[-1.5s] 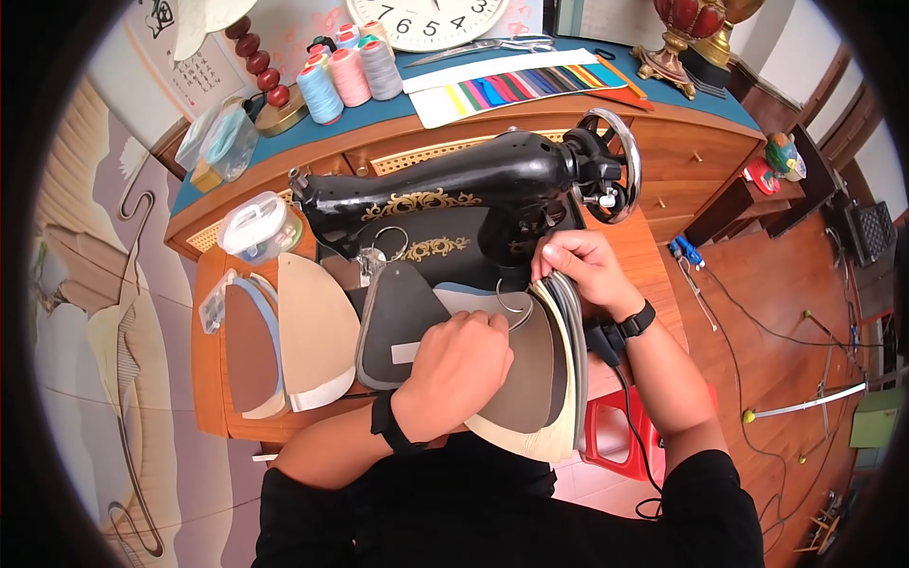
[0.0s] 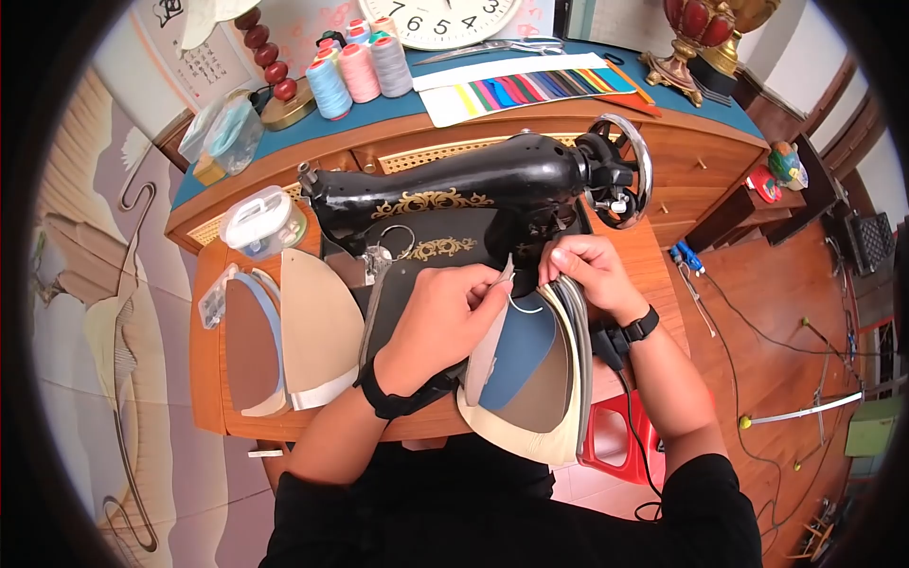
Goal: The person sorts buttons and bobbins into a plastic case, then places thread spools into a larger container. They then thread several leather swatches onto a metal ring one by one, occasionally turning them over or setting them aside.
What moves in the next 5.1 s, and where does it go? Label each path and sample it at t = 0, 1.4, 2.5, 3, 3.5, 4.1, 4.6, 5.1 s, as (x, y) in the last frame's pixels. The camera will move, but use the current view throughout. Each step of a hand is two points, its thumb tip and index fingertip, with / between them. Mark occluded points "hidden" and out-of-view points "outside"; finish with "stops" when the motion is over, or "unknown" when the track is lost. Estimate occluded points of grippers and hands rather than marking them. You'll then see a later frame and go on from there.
bunch of leather swatches on a metal ring: (543, 378) (540, 380) (554, 381) (542, 376) (538, 376) (534, 376) (541, 375) (567, 369)
pale pinkish-gray swatch with white label: (487, 348) (424, 344) (409, 325) (409, 325) (409, 325) hidden hidden hidden
blue leather swatch: (520, 348) (502, 353) (520, 341) (517, 325) (509, 308) (419, 330) (406, 329) (406, 329)
taupe leather swatch marked 3088: (541, 390) (540, 393) (550, 393) (530, 373) (525, 373) (519, 372) (530, 371) (544, 346)
left hand: (506, 287)/(499, 289) (400, 334)/(386, 312) (528, 372)/(509, 352) (480, 322)/(476, 312) (476, 296)/(471, 289) (375, 329)/(365, 310) (507, 356)/(486, 326) (558, 373)/(536, 346)

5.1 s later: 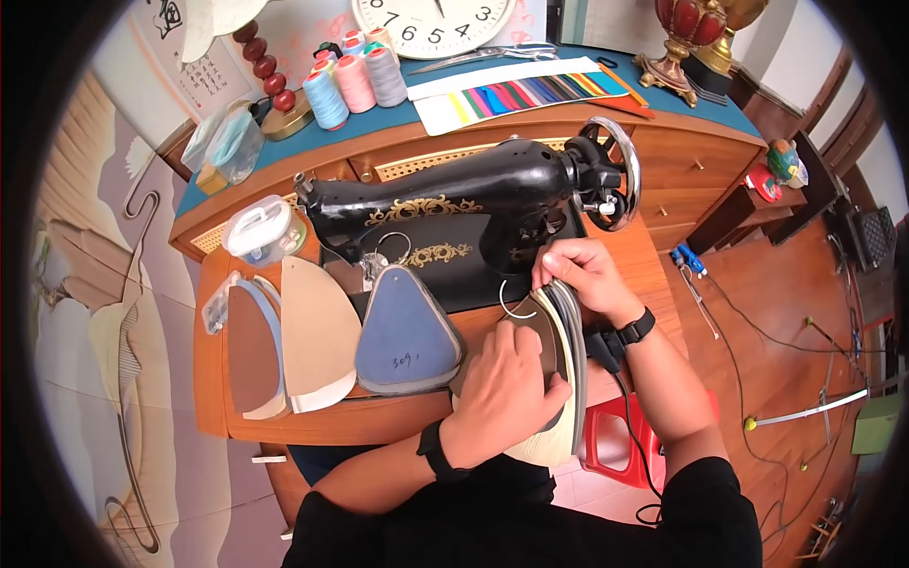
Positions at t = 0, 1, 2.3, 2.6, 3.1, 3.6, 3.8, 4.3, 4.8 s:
bunch of leather swatches on a metal ring: (560, 372) (534, 380) (528, 381) (530, 378) (558, 384) (528, 381) (527, 382) (526, 380) (540, 379)
taupe leather swatch marked 3088: (534, 348) (490, 296) (403, 335) (384, 315) (384, 315) (384, 315) (384, 315) hidden hidden
dark gray swatch with round white sticker: hidden (517, 376) (512, 377) (521, 371) (543, 405) (459, 332) (455, 314) (404, 315) (392, 328)
left hand: (551, 376)/(529, 349) (478, 301)/(472, 303) (369, 316)/(359, 298) (482, 353)/(462, 334) (555, 366)/(536, 359) (455, 305)/(448, 311) (456, 295)/(450, 300) (381, 311)/(376, 301) (364, 322)/(358, 307)

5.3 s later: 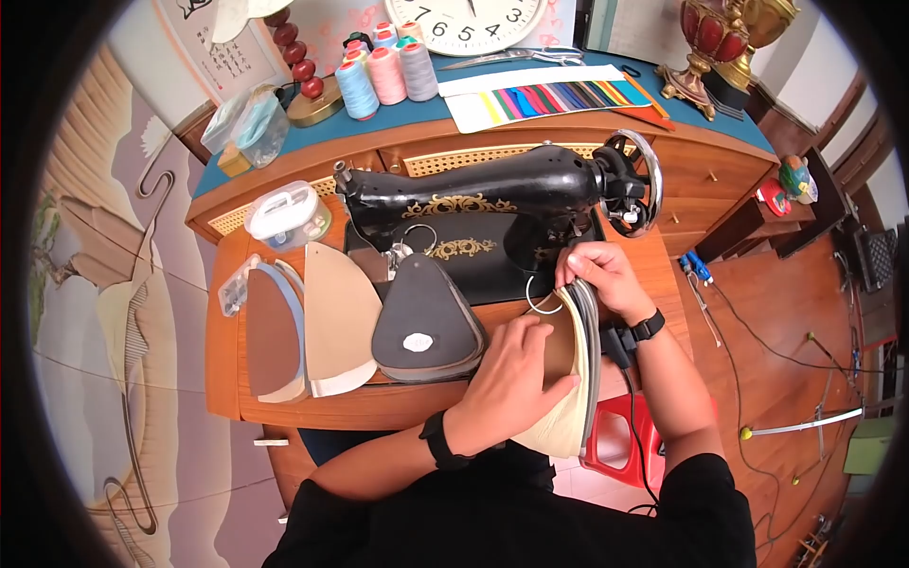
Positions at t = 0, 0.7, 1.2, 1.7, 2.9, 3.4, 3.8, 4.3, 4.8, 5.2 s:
bunch of leather swatches on a metal ring: (571, 372) (551, 375) (544, 374) (544, 373) (523, 395) (526, 392) (528, 382) (540, 360) (538, 370) (531, 364)
tan brown leather swatch: (557, 345) (528, 311) (511, 293) (428, 310) (396, 316) stops
left hand: (572, 376)/(549, 331) (518, 315)/(510, 313) (493, 290)/(483, 289) (414, 299)/(400, 282) (535, 319)/(542, 318) (535, 331)/(541, 311) (551, 330)/(536, 308) (552, 311)/(523, 307) (530, 313)/(504, 310) (493, 284)/(501, 300)
right hand: (570, 257)/(571, 282) (570, 258)/(569, 281) (573, 258)/(574, 283) (573, 260)/(573, 283) (553, 332)/(553, 312) (557, 329)/(565, 324) (566, 333)/(573, 333) (575, 263)/(567, 250) (528, 283)/(523, 275) (515, 291)/(508, 280)

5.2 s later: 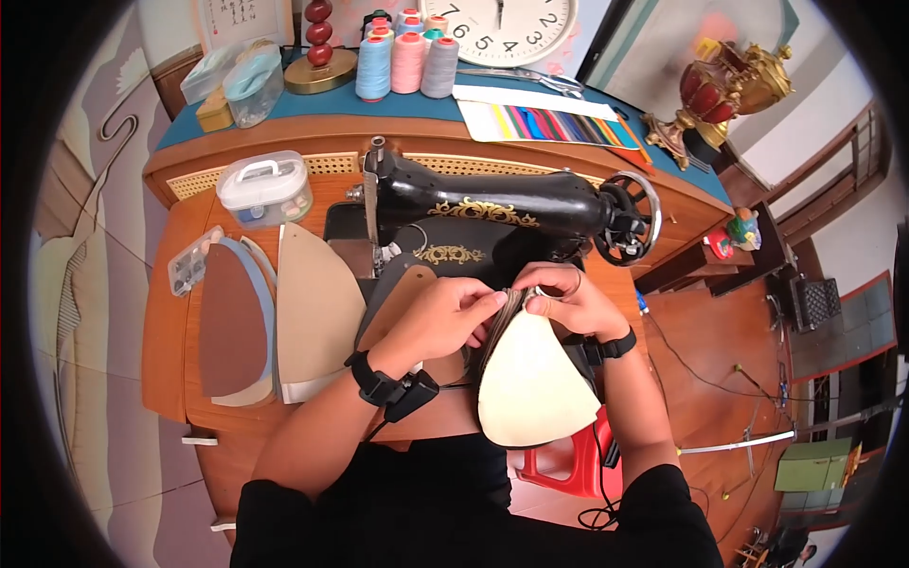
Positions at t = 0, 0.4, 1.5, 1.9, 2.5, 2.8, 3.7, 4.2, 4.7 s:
charcoal leather swatch: hidden (490, 320) (489, 325) (485, 331) (475, 364) (475, 364) hidden hidden hidden
left hand: (501, 294)/(501, 311) (496, 307)/(496, 302) (491, 306)/(487, 295) (476, 299)/(472, 288) (509, 310)/(503, 318) (503, 309)/(498, 316) (498, 311)/(493, 311) (492, 310)/(487, 311) (473, 309)/(464, 311)
right hand: (525, 303)/(514, 292) (522, 311)/(513, 298) (522, 310)/(513, 312) (540, 308)/(526, 305) (536, 307)/(524, 296) (536, 310)/(526, 297) (533, 312)/(524, 303) (529, 314)/(522, 310) (543, 316)/(531, 310)

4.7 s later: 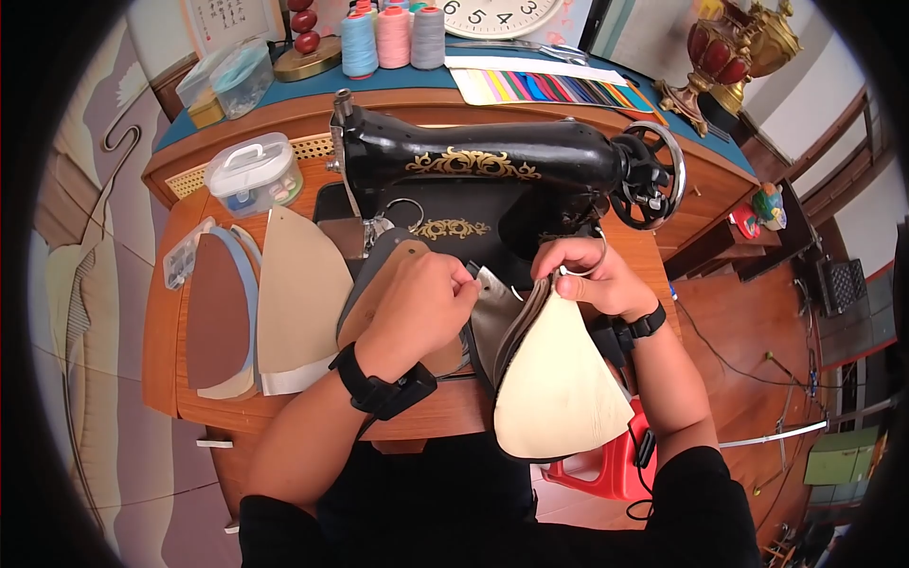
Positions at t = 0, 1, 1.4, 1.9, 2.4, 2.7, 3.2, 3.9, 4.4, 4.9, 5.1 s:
gray leather swatch: (491, 315) (482, 341) (482, 341) hidden hidden hidden hidden hidden hidden hidden hidden
light gray leather swatch: hidden (512, 306) (508, 299) (504, 304) (499, 312) (491, 314) (483, 342) hidden hidden hidden hidden
warm gray leather swatch: hidden hidden hidden hidden hidden hidden hidden (520, 290) (506, 299) (499, 308) (496, 314)
left hand: (473, 286)/(465, 289) (510, 290)/(512, 296) (501, 291)/(499, 293) (501, 289)/(494, 294) (490, 283)/(487, 286) (476, 259)/(466, 258) (517, 290)/(515, 295) (519, 292)/(517, 293) (505, 287)/(499, 289) (486, 283)/(476, 286) (487, 274)/(475, 275)

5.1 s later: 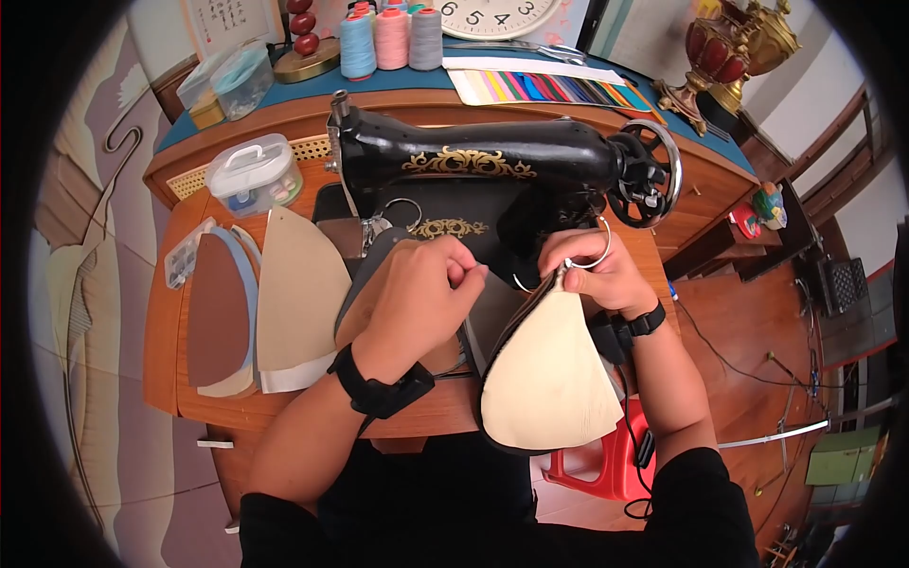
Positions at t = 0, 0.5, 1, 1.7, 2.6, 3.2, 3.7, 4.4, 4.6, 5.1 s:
warm gray leather swatch: (493, 312) (482, 335) hidden hidden hidden hidden hidden hidden hidden hidden
gray-brown leather swatch: hidden hidden (520, 282) (513, 291) (494, 311) hidden hidden hidden hidden hidden
dark navy leather swatch: hidden hidden hidden hidden hidden (525, 281) (518, 285) (511, 290) (506, 298) (500, 304)
left hand: (483, 273)/(472, 274) (514, 289)/(514, 295) (514, 289)/(510, 295) (510, 292)/(506, 299) (491, 277)/(483, 279) (516, 286)/(513, 303) (509, 288)/(503, 309) (500, 292)/(501, 296) (497, 290)/(496, 295) (503, 295)/(496, 298)

